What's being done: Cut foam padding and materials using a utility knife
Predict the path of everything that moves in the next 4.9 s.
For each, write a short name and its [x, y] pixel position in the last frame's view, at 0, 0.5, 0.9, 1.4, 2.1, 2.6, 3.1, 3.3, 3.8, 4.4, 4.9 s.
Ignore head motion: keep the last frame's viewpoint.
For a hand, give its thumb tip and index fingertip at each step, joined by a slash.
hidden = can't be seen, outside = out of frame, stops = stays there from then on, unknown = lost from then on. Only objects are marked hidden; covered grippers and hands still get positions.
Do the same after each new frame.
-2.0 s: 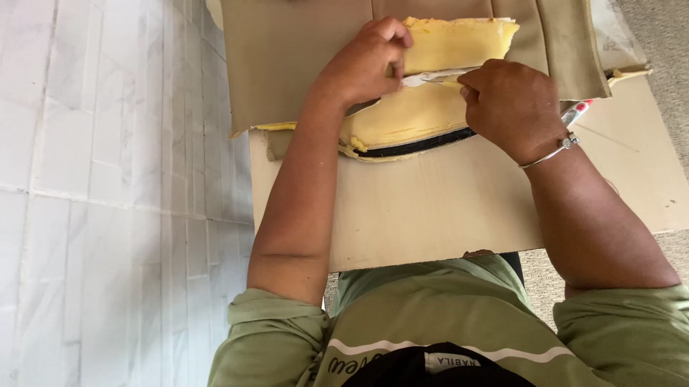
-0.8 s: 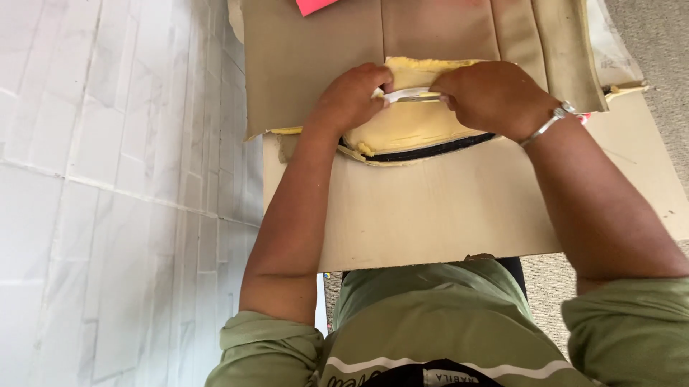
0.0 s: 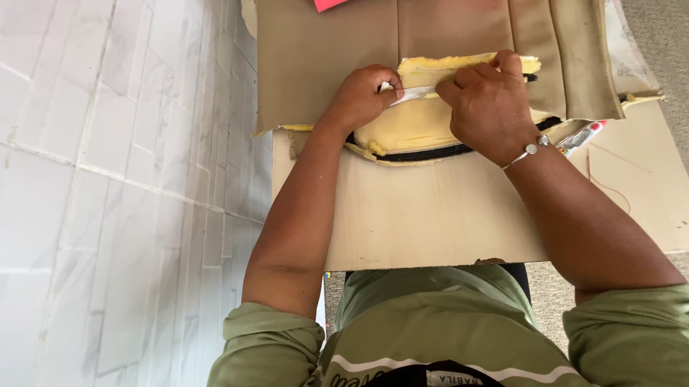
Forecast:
yellow and black utility knife: [433, 95] [428, 96] [428, 95] [428, 96] [425, 95] [444, 95] [421, 96] [418, 95] [417, 95] [436, 94] [433, 92]
right hand: [472, 101]/[453, 95] [466, 100]/[447, 98] [468, 101]/[445, 96] [469, 100]/[446, 97] [454, 98]/[431, 83] [470, 105]/[463, 99] [460, 100]/[437, 96] [455, 95]/[432, 92] [449, 98]/[430, 87] [468, 107]/[458, 97] [472, 104]/[444, 88]

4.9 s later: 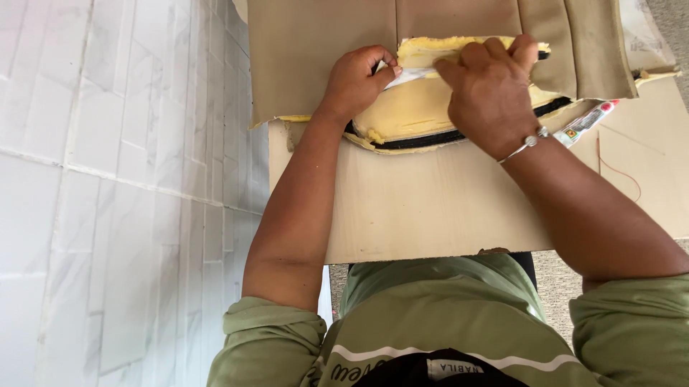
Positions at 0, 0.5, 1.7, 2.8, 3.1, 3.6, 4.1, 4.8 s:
yellow and black utility knife: [433, 75] [421, 80] [447, 76] [447, 69] [448, 69] [449, 69] [447, 66] [443, 70]
left hand: [397, 70]/[393, 72] [398, 69]/[394, 71] [406, 89]/[388, 82] [406, 70]/[393, 71] stops
right hand: [474, 87]/[445, 71] [461, 89]/[433, 77] [490, 94]/[466, 80] [489, 86]/[470, 76] [487, 82]/[471, 77] [487, 79]/[467, 69] [481, 76]/[459, 69] [489, 79]/[467, 74]

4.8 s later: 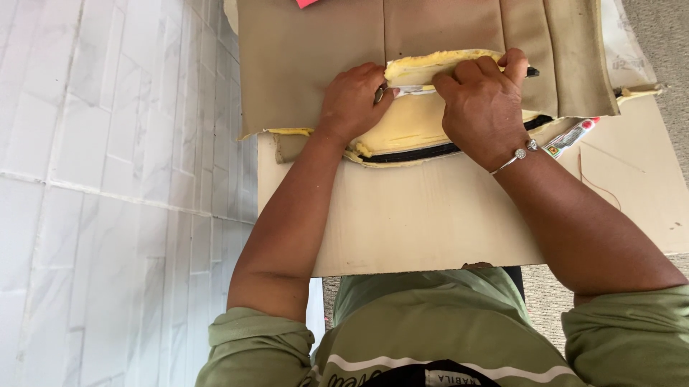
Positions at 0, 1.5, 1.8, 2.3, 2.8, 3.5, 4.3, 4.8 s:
yellow and black utility knife: [428, 88] [439, 96] [440, 100] [438, 94] [440, 90] [437, 84] [452, 85] [448, 89]
left hand: [395, 91]/[377, 93] [408, 89]/[395, 83] [406, 82]/[400, 78] [406, 84]/[393, 84] [402, 83]/[395, 78] [403, 87]/[396, 76] [406, 86]/[396, 80] [417, 80]/[401, 81]
right hand: [473, 99]/[452, 93] [471, 112]/[462, 102] [481, 117]/[457, 108] [478, 112]/[463, 101] [481, 110]/[458, 94] [475, 103]/[462, 95] [489, 104]/[475, 97] [493, 112]/[476, 103]

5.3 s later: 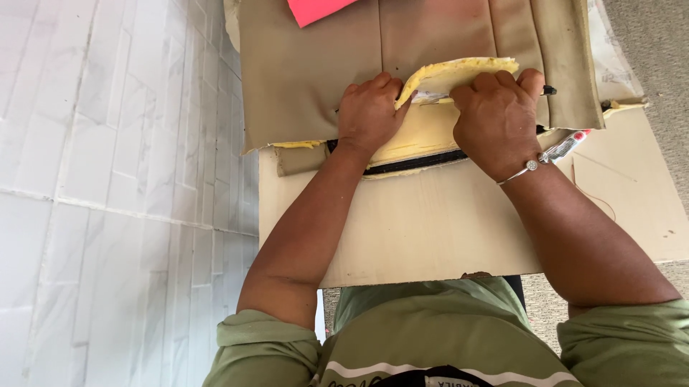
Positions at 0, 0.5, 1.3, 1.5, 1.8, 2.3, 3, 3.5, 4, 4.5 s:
yellow and black utility knife: [446, 101] [451, 94] [453, 99] [457, 100] [450, 100] [422, 108] [417, 106] [418, 106] [418, 107] [424, 106]
left hand: [410, 95]/[396, 97] [411, 93]/[395, 96] [411, 95]/[395, 99] [411, 94]/[396, 96] [394, 108]/[390, 96] [394, 98]/[387, 102] [395, 100]/[389, 100] [394, 98]/[392, 99] [394, 99]/[393, 98] [394, 99]/[380, 103]
right hand: [485, 121]/[469, 114] [494, 116]/[476, 111] [491, 114]/[475, 113] [494, 118]/[480, 113] [480, 106]/[466, 109] [461, 121]/[443, 113] [456, 117]/[438, 110] [459, 115]/[438, 109] [457, 118]/[441, 113] [463, 124]/[449, 111]

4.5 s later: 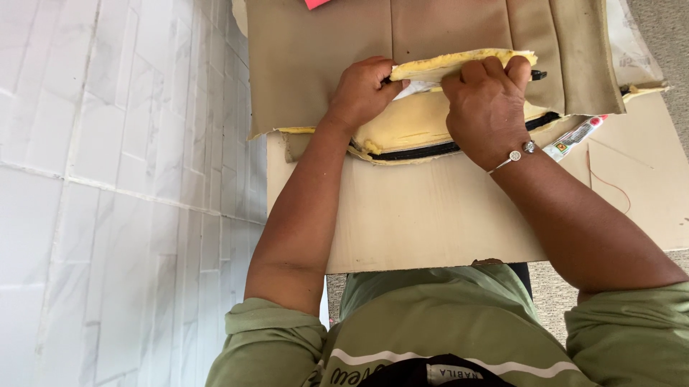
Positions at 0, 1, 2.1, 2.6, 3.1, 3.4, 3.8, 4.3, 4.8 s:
yellow and black utility knife: [436, 89] [448, 83] [422, 95] [412, 93] [431, 86] [421, 90] [451, 85] stops
left hand: [405, 82]/[390, 87] [400, 83]/[378, 88] [389, 88]/[387, 88] [388, 87]/[387, 87] [389, 83]/[385, 83] [389, 84]/[387, 84] [390, 85]/[389, 86] [415, 71]/[405, 75] [416, 77]/[406, 72]
right hand: [476, 108]/[462, 94] [486, 101]/[467, 92] [454, 99]/[426, 85] [443, 92]/[417, 80] [473, 96]/[444, 87] [458, 95]/[427, 82] [493, 103]/[472, 97] [481, 96]/[467, 99] [483, 95]/[475, 98]

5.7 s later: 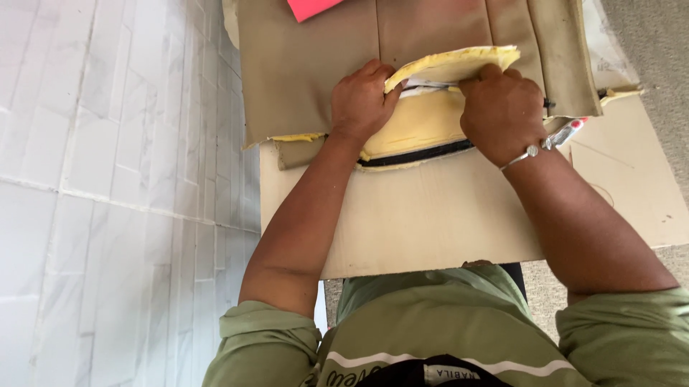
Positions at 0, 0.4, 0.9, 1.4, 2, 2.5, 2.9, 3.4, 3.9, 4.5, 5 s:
yellow and black utility knife: [453, 88] [460, 86] [463, 85] [456, 90] [461, 85] [490, 77] [496, 84] [490, 48] [526, 9] [492, 24] [492, 39]
beige foam-backed seat cover: [419, 65] [419, 64] [416, 62] [417, 64] [417, 64] [415, 62] [412, 63] [420, 61] [428, 52] [402, 47] [395, 52]
left hand: [402, 83]/[393, 79] [405, 87]/[407, 31] [430, 86]/[415, 73] [431, 83]/[414, 73] [434, 79]/[418, 65] [419, 70]/[414, 61] [424, 75]/[415, 59] [425, 64]/[387, 55] [415, 93]/outside [373, 139]/[388, 112] [401, 147]/[405, 103]
right hand: [481, 105]/[466, 94] [493, 106]/[477, 94] [493, 100]/[474, 97] [489, 108]/[478, 104] [488, 98]/[471, 84] [525, 91]/[507, 85] [513, 92]/[502, 84] [478, 56]/[495, 56] [500, 21]/[533, 36] [461, 35]/[473, 30] [468, 48]/[486, 54]

